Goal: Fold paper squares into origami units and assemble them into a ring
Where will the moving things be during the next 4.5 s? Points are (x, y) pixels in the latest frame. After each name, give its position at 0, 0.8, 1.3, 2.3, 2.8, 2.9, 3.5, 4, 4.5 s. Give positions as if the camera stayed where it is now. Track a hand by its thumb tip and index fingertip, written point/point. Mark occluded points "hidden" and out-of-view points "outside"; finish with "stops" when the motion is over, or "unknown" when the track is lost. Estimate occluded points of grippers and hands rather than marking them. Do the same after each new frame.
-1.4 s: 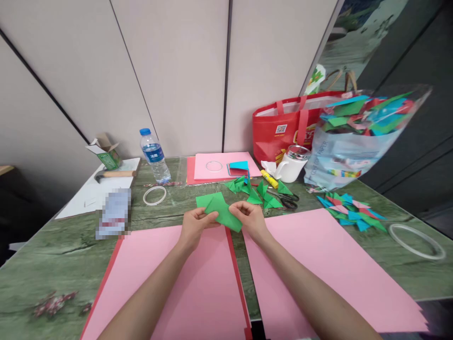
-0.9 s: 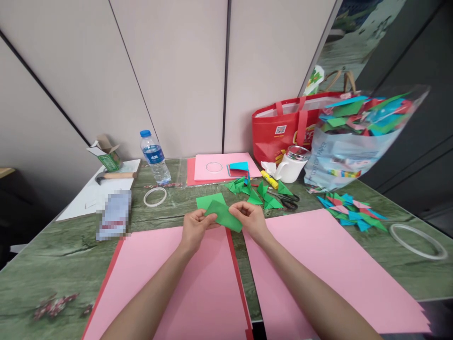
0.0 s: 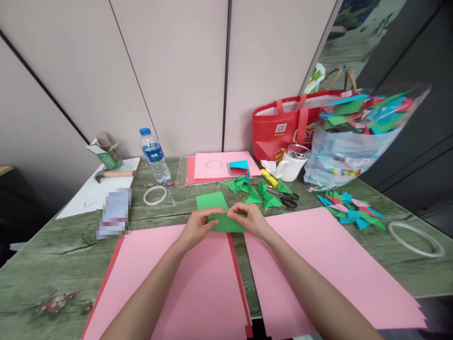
green paper square: (225, 223) (224, 211) (224, 211) (220, 208) (224, 213) (225, 213) (224, 212) (220, 208) (218, 210)
left hand: (222, 221)/(226, 211) (216, 214)/(220, 208) (216, 214)/(219, 207) (213, 212)/(216, 204) (215, 213)/(219, 207) (216, 214)/(220, 207) (219, 216)/(221, 208) (216, 213)/(217, 203) (214, 214)/(215, 203)
right hand: (228, 214)/(229, 217) (227, 221)/(226, 209) (227, 218)/(227, 209) (232, 213)/(238, 209) (222, 224)/(225, 213) (223, 224)/(225, 216) (224, 222)/(224, 216) (229, 213)/(231, 208) (234, 206)/(239, 202)

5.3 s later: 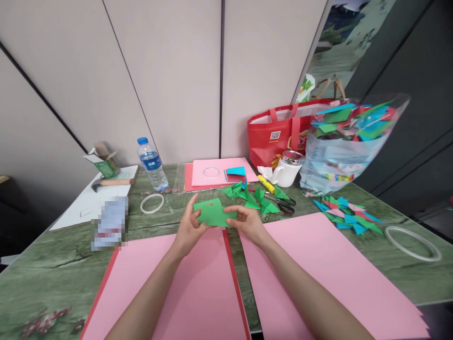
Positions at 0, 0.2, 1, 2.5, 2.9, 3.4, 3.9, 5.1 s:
green paper square: (216, 216) (224, 209) (214, 216) (216, 220) (219, 212) (218, 217) (218, 222) (215, 223)
left hand: (213, 221)/(199, 194) (204, 215)/(191, 192) (214, 217)/(212, 208) (210, 220)/(210, 212) (215, 227)/(216, 205) (215, 221)/(210, 210) (217, 222)/(212, 215) (212, 218)/(211, 218)
right hand: (226, 221)/(225, 211) (234, 213)/(235, 197) (216, 235)/(219, 223) (226, 237)/(221, 223) (226, 216)/(229, 216) (225, 217)/(229, 210) (224, 220)/(229, 213) (220, 219)/(226, 215)

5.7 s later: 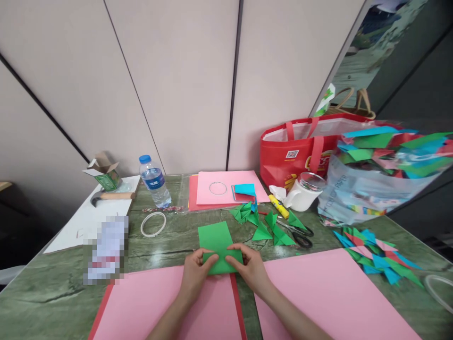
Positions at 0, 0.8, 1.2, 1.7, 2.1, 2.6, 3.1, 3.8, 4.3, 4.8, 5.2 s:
green paper square: (222, 262) (223, 261) (223, 262) (222, 261) (221, 260) (221, 260) (225, 258) (230, 256) (230, 258) (226, 260) (225, 259)
left hand: (220, 256)/(216, 257) (219, 253)/(217, 256) (218, 252)/(216, 258) (220, 254)/(217, 251) (222, 258)/(222, 251) (222, 258)/(223, 250) (225, 254)/(225, 249) (224, 254)/(227, 248) (222, 257)/(224, 249) (220, 258)/(221, 249) (219, 257)/(220, 248)
right hand: (227, 257)/(228, 252) (227, 256)/(228, 251) (228, 256)/(227, 251) (228, 254)/(228, 251) (227, 255)/(226, 251) (227, 254)/(229, 246) (228, 253)/(232, 249) (231, 265)/(232, 242) (228, 268)/(232, 247) (228, 274)/(231, 239) (231, 272)/(233, 246)

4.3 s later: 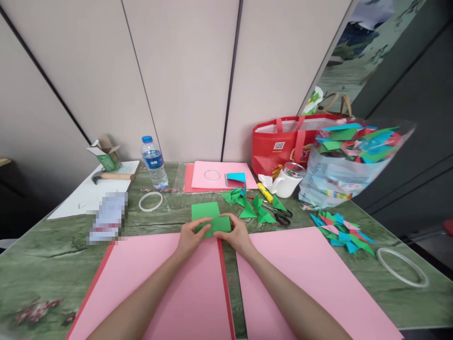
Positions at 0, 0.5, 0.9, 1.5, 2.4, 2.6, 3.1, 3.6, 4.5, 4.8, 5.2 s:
left hand: (209, 225)/(212, 219) (207, 225)/(209, 219) (206, 225)/(208, 219) (205, 223)/(206, 217) (215, 233)/(210, 218) (218, 237)/(217, 233) (217, 235)/(216, 230) (215, 231)/(215, 231) (214, 229)/(213, 231) (213, 231)/(212, 232) (215, 235)/(214, 212)
right hand: (214, 234)/(219, 219) (214, 236)/(218, 211) (216, 235)/(220, 218) (217, 231)/(221, 228) (219, 223)/(217, 225) (220, 222)/(217, 225) (222, 221)/(220, 225) (223, 220)/(221, 223) (223, 219)/(221, 221) (221, 221)/(220, 223) (220, 221)/(219, 221)

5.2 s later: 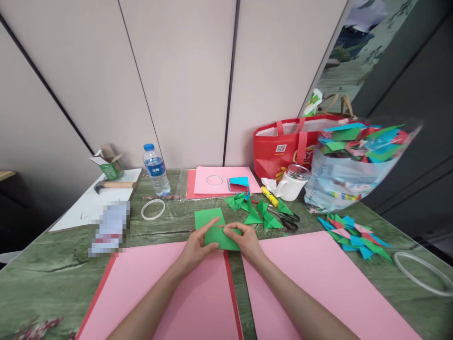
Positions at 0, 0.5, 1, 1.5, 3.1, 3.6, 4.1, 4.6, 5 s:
green paper square: (221, 238) (218, 230) (215, 228) (210, 226) (215, 228) (215, 230) (222, 225) (217, 226) (217, 231)
left hand: (221, 243)/(219, 219) (216, 238)/(215, 225) (212, 234)/(210, 219) (206, 226)/(196, 209) unknown
right hand: (226, 229)/(224, 229) (220, 238)/(221, 230) (220, 237)/(223, 235) (223, 233)/(222, 228) (223, 232)/(221, 219) (223, 233)/(221, 220) (225, 231)/(226, 217) (224, 235)/(224, 231) (215, 248)/(219, 225)

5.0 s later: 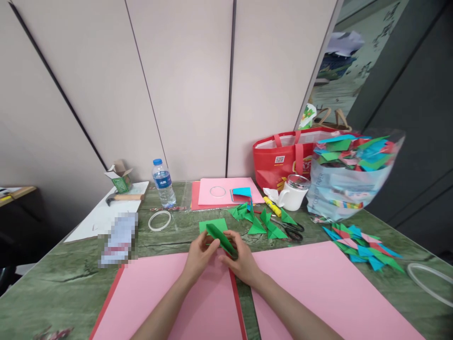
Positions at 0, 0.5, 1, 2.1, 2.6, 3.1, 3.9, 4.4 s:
left hand: (219, 240)/(220, 235) (211, 238)/(211, 223) (222, 254)/(232, 247) (221, 247)/(202, 219) (222, 247)/(221, 245) (222, 247)/(220, 245) (221, 246)/(219, 242) (221, 245)/(219, 241)
right hand: (220, 257)/(223, 235) (230, 240)/(228, 233) (229, 240)/(227, 236) (221, 255)/(221, 241) (222, 253)/(226, 243) (222, 255)/(225, 243) (222, 254)/(226, 250) (223, 253)/(224, 247)

